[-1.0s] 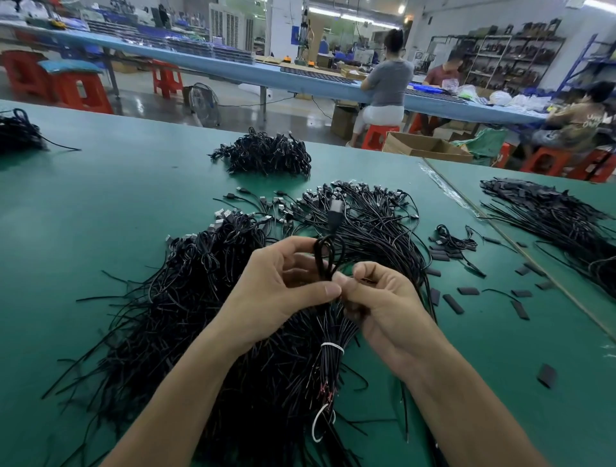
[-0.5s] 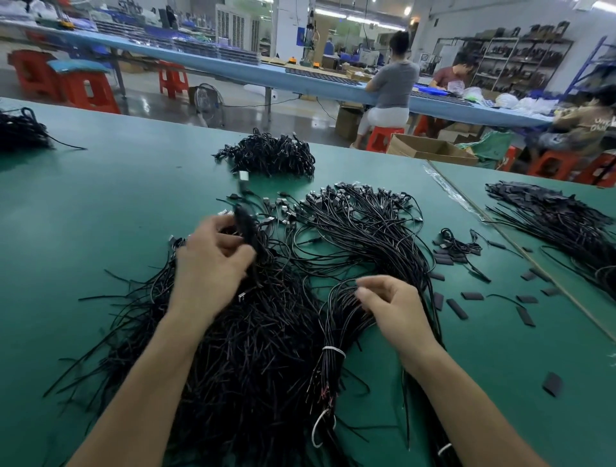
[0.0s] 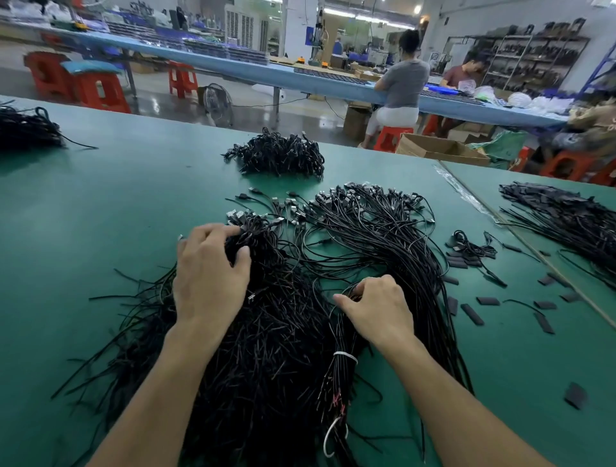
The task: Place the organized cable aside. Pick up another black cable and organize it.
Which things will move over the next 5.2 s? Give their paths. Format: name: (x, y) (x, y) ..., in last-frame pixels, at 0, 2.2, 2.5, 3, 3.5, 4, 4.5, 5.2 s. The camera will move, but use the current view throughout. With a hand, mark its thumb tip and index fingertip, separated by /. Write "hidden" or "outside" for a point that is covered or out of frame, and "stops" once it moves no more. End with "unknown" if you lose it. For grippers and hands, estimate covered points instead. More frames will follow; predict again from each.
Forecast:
black USB cable: hidden (311, 283) (304, 348) (373, 273) (380, 234) (327, 258) (356, 289) (350, 282)
right hand: (336, 289)/(357, 291) (297, 277)/(311, 306) (328, 267)/(331, 319) (380, 282)/(363, 286) (374, 236)/(353, 245) (332, 264)/(316, 236) (345, 359)/(357, 351) (378, 298)/(391, 306)

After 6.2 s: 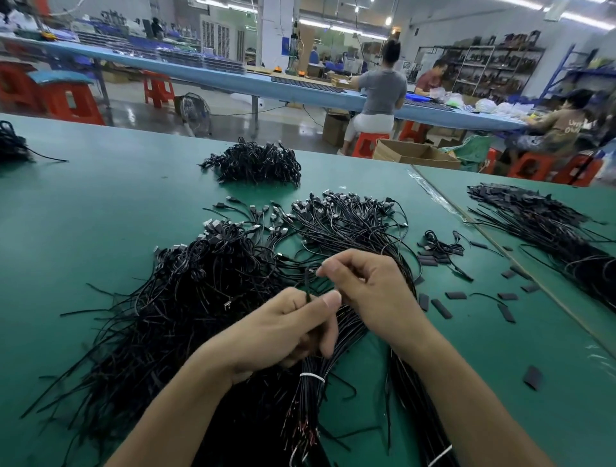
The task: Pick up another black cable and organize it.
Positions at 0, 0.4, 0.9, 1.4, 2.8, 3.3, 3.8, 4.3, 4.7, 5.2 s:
black USB cable: (308, 287) (296, 311) (289, 303) (261, 297) (304, 307) (295, 307) (281, 282) (247, 266) (244, 264) (286, 278)
left hand: (340, 289)/(327, 349) (276, 236)/(307, 242) (301, 250)/(310, 303) (273, 224)/(301, 266) (318, 261)/(307, 339) (309, 258)/(286, 318) (274, 243)/(295, 290) (232, 223)/(253, 273) (220, 225)/(262, 279) (280, 250)/(306, 292)
right hand: (322, 263)/(317, 274) (302, 297)/(301, 313) (294, 307)/(296, 323) (300, 282)/(295, 302) (312, 286)/(324, 284) (307, 287)/(315, 283) (290, 266)/(298, 255) (278, 339)/(284, 352) (302, 326)/(301, 335) (326, 247)/(319, 252)

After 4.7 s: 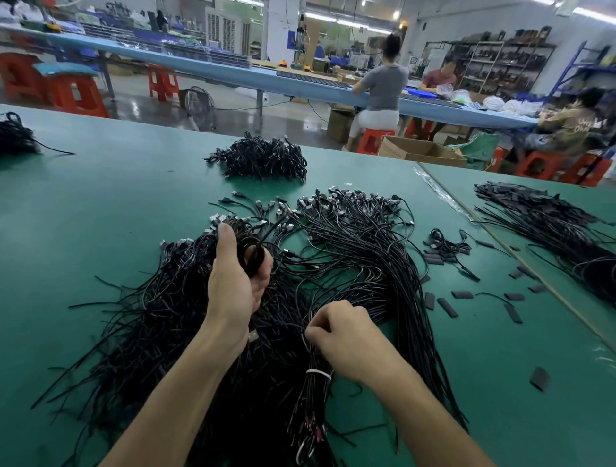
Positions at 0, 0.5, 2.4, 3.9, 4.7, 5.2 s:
black USB cable: (252, 260) (295, 276) (317, 329) (324, 307) (307, 298) (339, 251)
left hand: (229, 221)/(270, 276) (289, 247)/(315, 290) (348, 358)/(344, 335) (332, 285)/(352, 294) (315, 257)/(327, 291) (340, 277)/(325, 254)
right hand: (308, 323)/(307, 332) (335, 244)/(329, 250) (308, 313)/(304, 307) (336, 287)/(338, 288) (304, 282)/(293, 302) (337, 261)/(331, 270)

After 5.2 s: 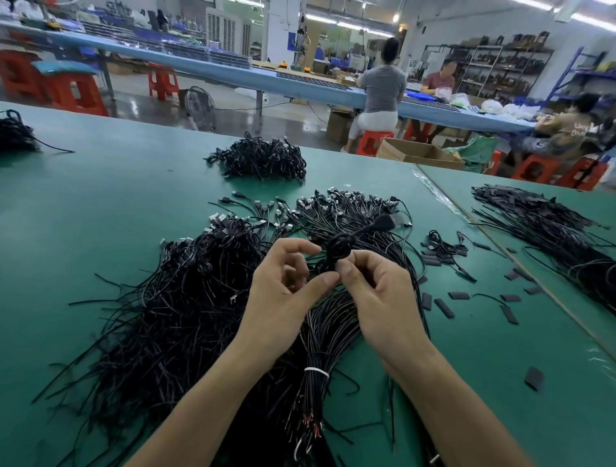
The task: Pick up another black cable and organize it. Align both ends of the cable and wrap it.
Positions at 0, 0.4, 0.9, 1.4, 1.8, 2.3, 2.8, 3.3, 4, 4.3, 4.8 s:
black USB cable: (338, 250) (313, 273) (317, 277) (323, 259) (312, 270) (324, 275) (223, 231) (218, 242) hidden hidden hidden
black USB cable: hidden hidden hidden hidden hidden hidden hidden hidden (341, 295) (334, 275) (325, 283)
left hand: (338, 275)/(324, 253) (312, 273)/(329, 259) (318, 259)/(305, 257) (337, 287)/(316, 279) (304, 245)/(308, 255) (324, 282)/(307, 278) (225, 232)/(219, 233) (229, 230)/(220, 236) (328, 318)/(325, 312) (330, 323)/(331, 314) (328, 302)/(347, 259)
right hand: (336, 260)/(330, 269) (328, 270)/(322, 277) (320, 274)/(317, 284) (328, 268)/(323, 275) (318, 281)/(310, 287) (329, 271)/(325, 279) (359, 289)/(363, 279) (349, 276)/(346, 274) (336, 298)/(350, 281) (345, 256)/(341, 264) (308, 282)/(341, 309)

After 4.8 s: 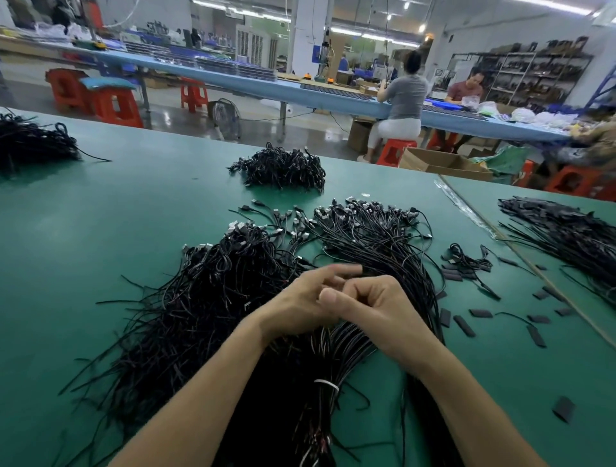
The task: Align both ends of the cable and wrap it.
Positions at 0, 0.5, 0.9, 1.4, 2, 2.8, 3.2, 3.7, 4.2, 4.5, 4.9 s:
black USB cable: (337, 294) (370, 262) (326, 289) (361, 293) (325, 277) (341, 274) (341, 256) (306, 309) (339, 296) (291, 286) (319, 287)
left hand: (341, 313)/(361, 270) (316, 212)/(329, 220) (301, 222)/(299, 202) (288, 234)/(284, 250) (331, 274)/(322, 279) (331, 273)/(315, 291) (334, 272)/(301, 296) (304, 235)/(327, 262) (345, 273)/(342, 331) (311, 237)/(317, 285) (328, 262)/(347, 274)
right hand: (319, 293)/(352, 321) (348, 308)/(340, 290) (320, 345)/(326, 342) (441, 273)/(435, 272) (331, 270)/(327, 238) (351, 283)/(340, 287) (374, 268)/(360, 265) (308, 317)/(311, 340) (330, 297)/(345, 298) (340, 274)/(330, 294) (326, 299)/(330, 318)

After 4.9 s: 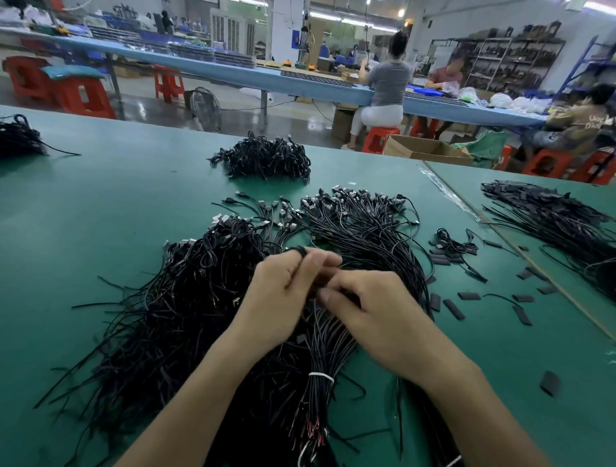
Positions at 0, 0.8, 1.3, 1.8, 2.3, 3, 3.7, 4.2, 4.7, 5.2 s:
black USB cable: (310, 279) (292, 275) (319, 299) (287, 290) (309, 304) (320, 307) (324, 321) (296, 277) (270, 260) (313, 280)
left hand: (318, 253)/(339, 264) (287, 226)/(322, 234) (327, 259)/(344, 313) (309, 242)/(287, 285) (330, 259)/(302, 301) (333, 261)/(313, 312) (338, 260)/(341, 316) (293, 241)/(308, 293) (258, 223)/(270, 274) (321, 247)/(303, 265)
right hand: (318, 291)/(323, 310) (306, 286)/(301, 310) (326, 283)/(334, 284) (331, 268)/(318, 282) (351, 272)/(342, 252) (339, 295)/(330, 280) (338, 292)/(340, 286) (318, 286)/(323, 234) (297, 337)/(298, 339) (313, 269)/(312, 262)

